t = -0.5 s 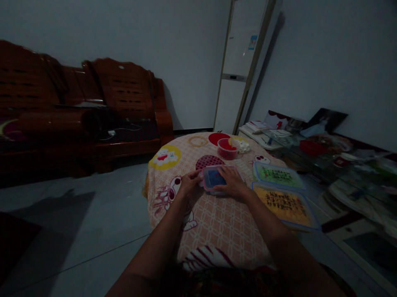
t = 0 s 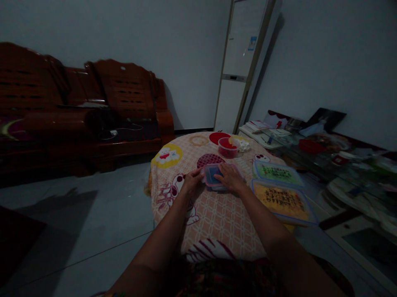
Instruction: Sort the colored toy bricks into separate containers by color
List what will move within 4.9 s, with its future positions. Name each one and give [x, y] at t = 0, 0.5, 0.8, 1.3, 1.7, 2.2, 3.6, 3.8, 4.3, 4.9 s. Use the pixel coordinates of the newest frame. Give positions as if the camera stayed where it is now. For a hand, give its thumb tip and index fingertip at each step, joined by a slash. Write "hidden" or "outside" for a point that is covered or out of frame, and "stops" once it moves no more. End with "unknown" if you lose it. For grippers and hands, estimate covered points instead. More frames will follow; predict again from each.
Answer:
left hand: [206, 173]/[206, 167] [208, 171]/[207, 166] [207, 172]/[207, 167] [220, 168]/[221, 166] [220, 166]/[223, 164] [216, 165]/[216, 162] [214, 162]/[211, 163] [213, 163]/[211, 164] [216, 165]/[219, 165] [222, 168]/[223, 164]
right hand: [215, 175]/[218, 166] [220, 170]/[224, 164] [222, 167]/[228, 164] [220, 169]/[224, 167] [220, 188]/[219, 167] [221, 188]/[224, 168] [227, 179]/[231, 167] [227, 182]/[230, 167] [227, 184]/[229, 169] [226, 184]/[225, 171]

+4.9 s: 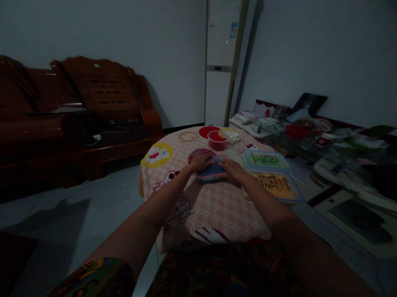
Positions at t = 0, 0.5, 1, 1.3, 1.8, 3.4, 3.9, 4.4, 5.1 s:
left hand: [213, 161]/[213, 157] [213, 161]/[213, 157] [214, 161]/[214, 156] [214, 161]/[214, 156] [217, 165]/[214, 156] [217, 177]/[216, 155] unknown
right hand: [217, 176]/[216, 164] [212, 179]/[210, 160] [212, 181]/[209, 159] [214, 180]/[211, 158] [214, 179]/[210, 159] [219, 180]/[220, 156] [218, 172]/[220, 158] [222, 163]/[223, 159] [224, 160]/[224, 164]

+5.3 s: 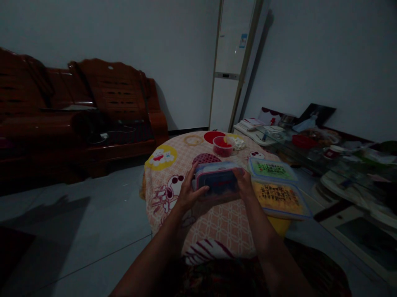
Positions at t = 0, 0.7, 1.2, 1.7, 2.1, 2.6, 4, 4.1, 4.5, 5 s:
clear container of blue bricks: [218, 183] [218, 191] stops
clear lid with pink rim: [218, 175] [218, 187] [216, 186] [216, 185] [215, 185] [214, 184] [219, 171] [218, 172] [217, 180] [218, 185]
left hand: [209, 187]/[197, 164] [205, 182]/[202, 174] [205, 181]/[201, 176] [205, 182]/[200, 176] [206, 181]/[198, 176] [201, 178]/[198, 174] [200, 164]/[200, 163] [201, 165]/[200, 164] [203, 173]/[201, 169] [202, 175]/[200, 171]
right hand: [233, 169]/[233, 172] [229, 170]/[227, 176] [228, 175]/[232, 174] [228, 173]/[232, 174] [228, 172]/[231, 175] [229, 170]/[231, 173] [233, 166]/[233, 169] unknown

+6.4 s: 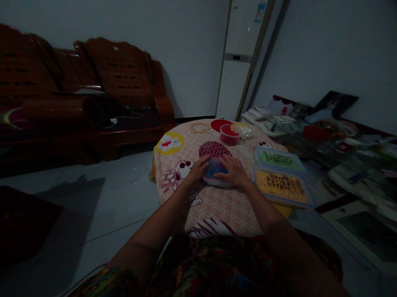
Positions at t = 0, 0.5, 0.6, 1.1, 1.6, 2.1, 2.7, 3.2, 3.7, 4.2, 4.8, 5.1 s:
clear container of blue bricks: [223, 175] [222, 177] [222, 176] [223, 172] [220, 169] [219, 166] [219, 162] [220, 159] stops
clear lid with pink rim: [223, 169] [222, 171] [223, 170] [224, 164] [220, 163] [219, 159] [220, 155] [221, 151] stops
left hand: [211, 164]/[212, 159] [209, 180]/[209, 158] [210, 190]/[207, 159] [216, 173]/[210, 153] [214, 169]/[212, 157] [214, 164]/[212, 155] [216, 171]/[212, 151] stops
right hand: [215, 173]/[219, 159] [212, 177]/[216, 160] [212, 184]/[215, 161] [216, 172]/[215, 155] [217, 175]/[217, 158] [224, 171]/[223, 155] [224, 168]/[222, 153] [224, 151]/[225, 156] [224, 148]/[232, 153] [238, 151]/[233, 149] [224, 166]/[225, 150] [225, 166]/[224, 150]

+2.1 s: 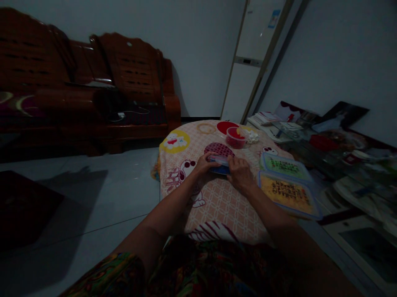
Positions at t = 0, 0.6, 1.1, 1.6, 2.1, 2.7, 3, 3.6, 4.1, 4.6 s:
clear container of blue bricks: [225, 168] [226, 164] [227, 162] [228, 160] [229, 161] [226, 161] [227, 162] [233, 156] [230, 158] [231, 159]
clear lid with pink rim: [225, 161] [226, 157] [227, 153] [229, 151] [230, 152] [227, 153] [228, 153] [237, 140] [240, 145] [242, 154]
left hand: [220, 165]/[218, 156] [222, 172]/[218, 152] [221, 170]/[217, 152] [221, 169]/[217, 152] [220, 168]/[216, 151] [221, 168]/[216, 151] [221, 169]/[217, 151] [217, 163]/[219, 151] [217, 167]/[229, 165] [219, 166]/[231, 163]
right hand: [229, 173]/[229, 157] [229, 170]/[228, 154] [231, 153]/[231, 159] [231, 150]/[239, 155] [245, 154]/[240, 152] [230, 168]/[231, 152] [230, 168]/[231, 152] [272, 145]/[255, 139] [228, 168]/[252, 151] [246, 159]/[240, 155]

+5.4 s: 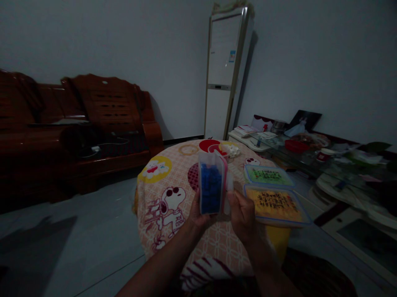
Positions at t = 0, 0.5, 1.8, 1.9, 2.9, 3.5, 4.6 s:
clear container of blue bricks: [212, 185] [215, 185] [224, 196] [224, 196] [246, 197] [250, 201] [214, 197]
clear lid with pink rim: [223, 181] [228, 182] [226, 179] [226, 180] [243, 176] [246, 183] [214, 188]
left hand: [202, 188]/[215, 186] [202, 190]/[216, 187] [209, 205]/[205, 181] [209, 205]/[205, 182] [239, 213]/[223, 178] [251, 227]/[233, 187] [191, 200]/[196, 187]
right hand: [230, 194]/[228, 207] [232, 193]/[226, 197] [234, 200]/[245, 173] [234, 198]/[244, 172] [270, 191]/[261, 182] [272, 199]/[257, 187] [235, 209]/[234, 186]

